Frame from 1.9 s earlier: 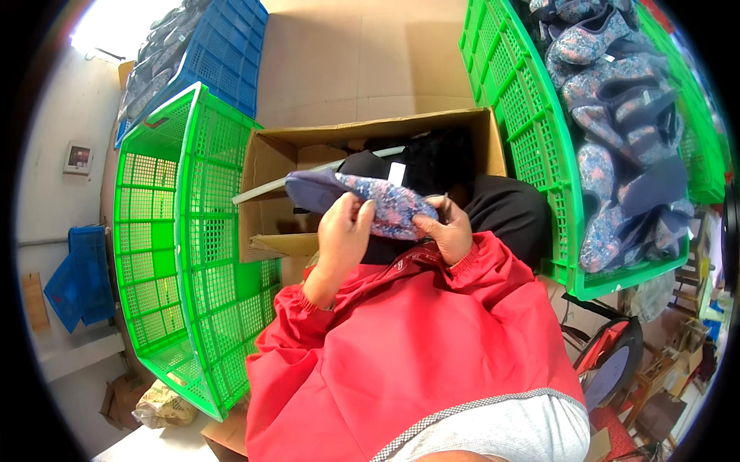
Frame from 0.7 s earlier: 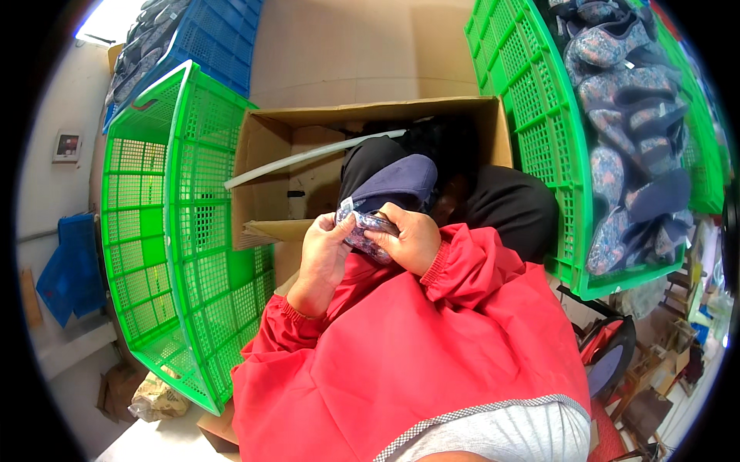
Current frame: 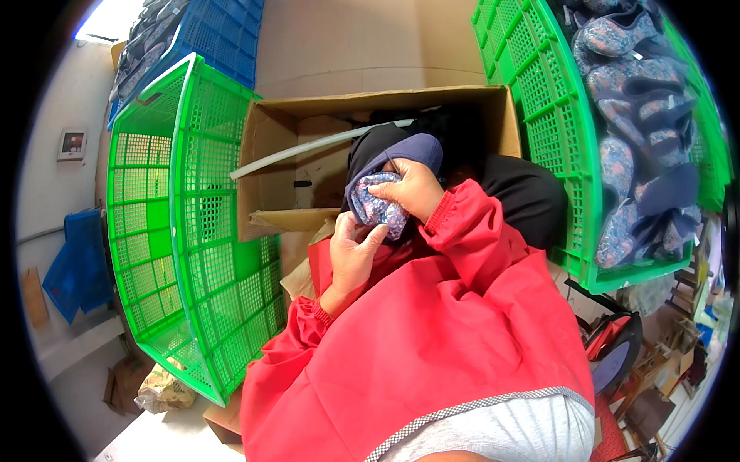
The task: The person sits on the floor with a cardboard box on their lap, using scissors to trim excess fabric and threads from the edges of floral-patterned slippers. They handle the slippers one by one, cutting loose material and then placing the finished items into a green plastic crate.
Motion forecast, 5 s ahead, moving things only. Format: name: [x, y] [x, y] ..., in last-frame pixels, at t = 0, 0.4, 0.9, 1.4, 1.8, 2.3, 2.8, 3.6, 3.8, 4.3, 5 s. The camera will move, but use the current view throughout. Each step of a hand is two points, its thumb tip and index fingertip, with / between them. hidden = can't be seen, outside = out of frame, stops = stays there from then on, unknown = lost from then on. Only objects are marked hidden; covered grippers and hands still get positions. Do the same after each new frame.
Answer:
navy slipper with floral lining: [382, 191] [379, 191] [367, 186] [367, 208] [387, 203] [403, 216] [404, 219] [404, 221] [403, 221] [406, 222] [371, 205]
small black scissors: [393, 166] [396, 156] [388, 159] [395, 197] [394, 219] [426, 213] [438, 199] [430, 197] [429, 196] [449, 175] [431, 196]
left hand: [383, 224]/[372, 215] [398, 231]/[373, 221] [368, 220]/[354, 213] [353, 238]/[340, 223] [366, 205]/[357, 194] [414, 189]/[415, 181] [413, 189]/[413, 182] [414, 191]/[414, 184] [414, 191]/[414, 184] [413, 199]/[417, 194] [355, 221]/[344, 202]
right hand: [371, 189]/[375, 181] [369, 180]/[373, 172] [359, 170]/[367, 169] [371, 211]/[370, 206] [371, 232]/[377, 223] [417, 218]/[407, 213] [440, 198]/[440, 194] [434, 196]/[439, 198] [434, 197]/[437, 198] [434, 182]/[440, 166] [416, 205]/[419, 202]

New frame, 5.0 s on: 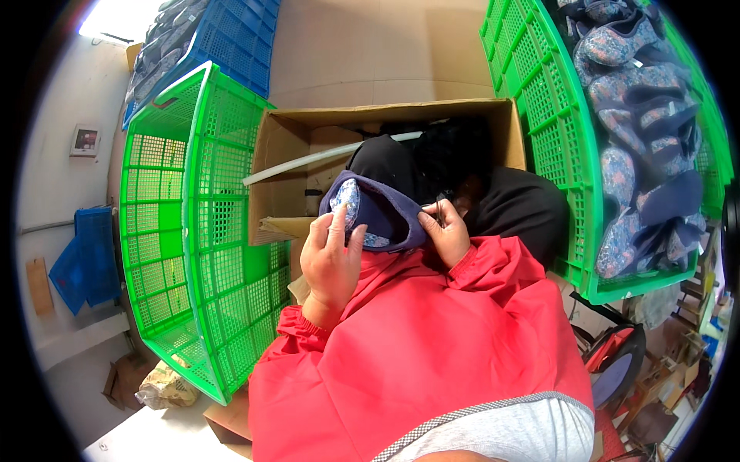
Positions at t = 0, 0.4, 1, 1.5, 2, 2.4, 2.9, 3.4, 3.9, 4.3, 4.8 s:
small black scissors: [435, 207] [419, 173] [422, 170] [436, 167] [454, 165] [427, 171] [422, 178] [407, 181] [408, 189] [404, 193] [401, 196]
left hand: [359, 229]/[349, 210] [357, 225]/[352, 209] [366, 230]/[361, 215] [368, 233]/[363, 219] [367, 235]/[363, 221] [367, 235]/[362, 221] [366, 235]/[361, 221] [371, 236]/[367, 221] [366, 211]/[365, 200] [342, 178]/[340, 174] [346, 191]/[344, 190]
right hand: [419, 216]/[423, 213] [403, 198]/[407, 185] [414, 186]/[417, 186] [427, 176]/[427, 180] [441, 176]/[442, 175] [421, 182]/[427, 183] [416, 189]/[422, 190] [401, 198]/[404, 175] [417, 214]/[398, 195] [413, 219]/[393, 199] [410, 220]/[393, 200]

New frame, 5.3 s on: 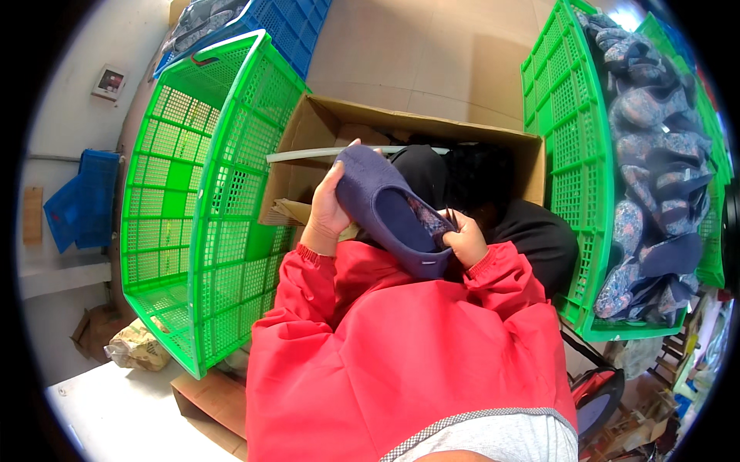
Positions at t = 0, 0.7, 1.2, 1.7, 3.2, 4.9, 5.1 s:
navy slipper with floral lining: [391, 210] [417, 223] [413, 230] [424, 218] [454, 195] [439, 226] [427, 230]
small black scissors: [452, 219] [450, 193] [437, 201] [456, 186] hidden [503, 228] [509, 226]
left hand: [341, 162]/[361, 142] [390, 146]/[391, 151] [400, 161]/[394, 171] [392, 177]/[405, 174] [465, 227]/[468, 213] [419, 208]/[418, 201] [395, 180]/[400, 179]
right hand: [441, 236]/[428, 221] [423, 204]/[422, 184] [414, 216]/[416, 199] [448, 194]/[443, 189] [535, 184]/[504, 172] [487, 222]/[483, 221] [495, 219]/[488, 215]

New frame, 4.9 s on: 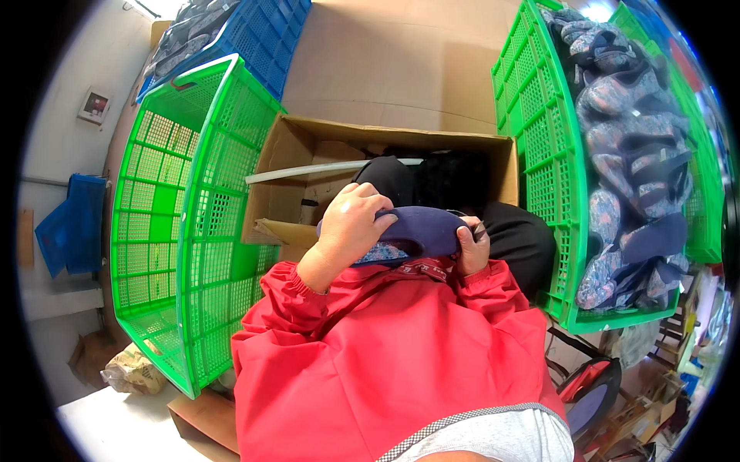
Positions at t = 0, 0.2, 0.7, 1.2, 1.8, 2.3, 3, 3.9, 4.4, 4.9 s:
navy slipper with floral lining: [410, 233] [401, 238] [415, 235] [221, 144] [163, 227] hidden hidden hidden hidden hidden
floral-patterned slipper: [601, 278] [601, 278] [601, 278] [601, 278] [601, 278] [601, 278] [611, 290] [384, 252] [384, 266] [388, 258]
small black scissors: [476, 231] [482, 228] [471, 224] [462, 220] [459, 227] [463, 226] [462, 223] [450, 228] [439, 241] [437, 240]
left hand: [389, 217]/[387, 210] [365, 192]/[370, 191] [365, 228]/[371, 225] [192, 219]/[201, 203] [356, 187]/[365, 180] [490, 222]/[496, 215] [573, 291]/[600, 294] [314, 277]/[332, 278] [410, 239]/[415, 227] [429, 228]/[425, 224]
right hand: [459, 226]/[456, 226] [467, 223]/[461, 220] [492, 211]/[466, 217] [480, 206]/[464, 205] [464, 213]/[458, 212] [450, 219]/[443, 218] [453, 216]/[444, 217] [433, 234]/[430, 226] [419, 248]/[419, 232] [417, 245]/[415, 232]

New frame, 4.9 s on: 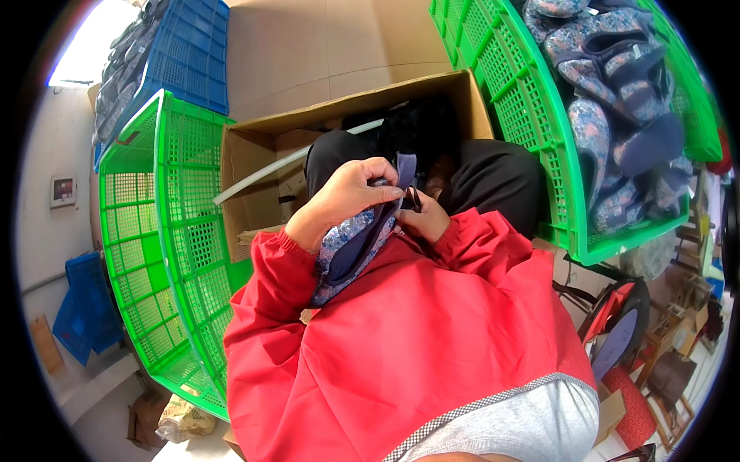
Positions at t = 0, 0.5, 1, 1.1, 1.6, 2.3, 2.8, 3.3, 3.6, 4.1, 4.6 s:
floral-patterned slipper: [358, 240] [361, 238] [362, 236] [361, 236] [360, 235] [359, 235] [358, 233] [367, 226] stops
small black scissors: [414, 200] [439, 180] [414, 201] [413, 199] [411, 196] [411, 197] [411, 197] [433, 162] [425, 119] [408, 144] [404, 137]
left hand: [397, 192]/[392, 189] [401, 176]/[400, 179] [404, 172]/[402, 174] [403, 171]/[402, 174] [405, 172]/[405, 174] [405, 171]/[405, 175] [407, 171]/[406, 173] [394, 161]/[396, 163] [483, 251]/[494, 238] [561, 299]/[557, 286] [574, 446]/[573, 437]
right hand: [395, 212]/[389, 198] [429, 184]/[416, 186] [413, 193]/[414, 201] [411, 190]/[413, 198] [406, 185]/[405, 192] [405, 185]/[405, 192] [405, 185]/[406, 191] [435, 155]/[433, 165] [426, 114]/[429, 125] [403, 142]/[413, 148] [400, 136]/[411, 137]

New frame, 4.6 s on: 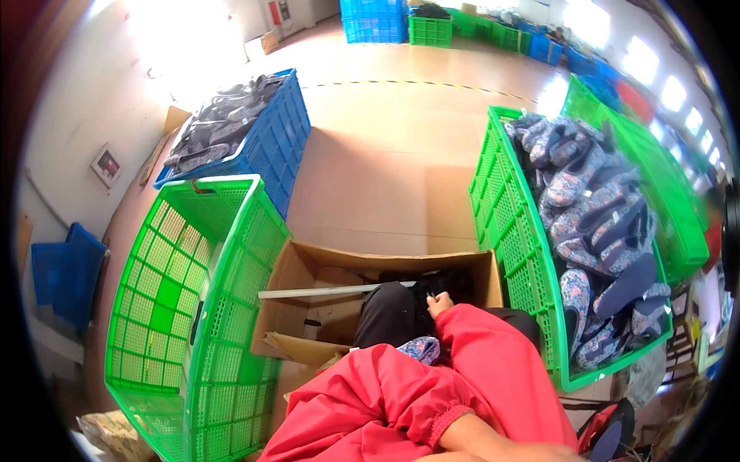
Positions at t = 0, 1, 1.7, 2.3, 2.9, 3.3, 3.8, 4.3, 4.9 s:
floral-patterned slipper: [419, 350] [419, 350] [419, 350] [419, 350] [416, 353] [421, 347] [415, 352] [387, 362] [379, 375]
small black scissors: [431, 298] [473, 262] [439, 278] [455, 293] [442, 330] [447, 331] [448, 329] [447, 328] [439, 330]
left hand: outside [526, 424]/[519, 422] [561, 400]/[564, 392] [484, 403]/[499, 389] [419, 345]/[417, 339] [420, 347]/[421, 342] [411, 334]/[414, 318] [358, 323]/[357, 320] [401, 355]/[411, 340]
right hand: [429, 297]/[437, 299] [479, 248]/[474, 255] [439, 281]/[445, 274] [448, 294]/[442, 293] [433, 335]/[428, 332] [437, 336]/[434, 326] [436, 334]/[433, 327] [438, 332]/[434, 330] [426, 337]/[428, 327]

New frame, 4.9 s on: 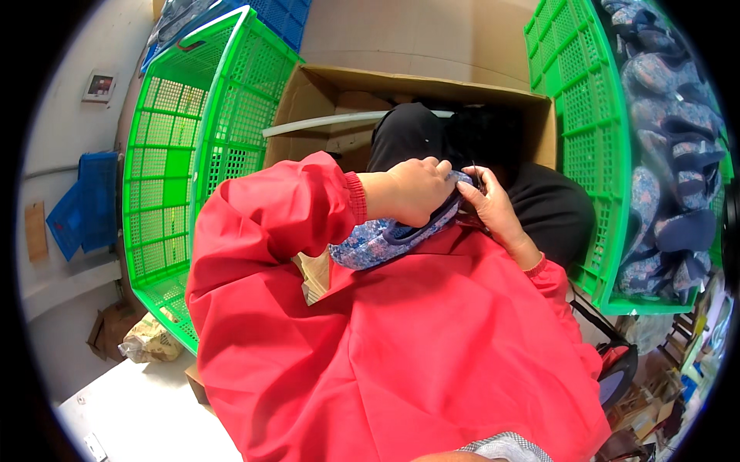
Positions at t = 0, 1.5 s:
floral-patterned slipper: [395, 233] [467, 209]
small black scissors: [476, 179] [505, 132]
left hand: [426, 206]/[440, 186] [461, 163]/[478, 146]
right hand: [460, 185]/[463, 172] [499, 164]/[490, 146]

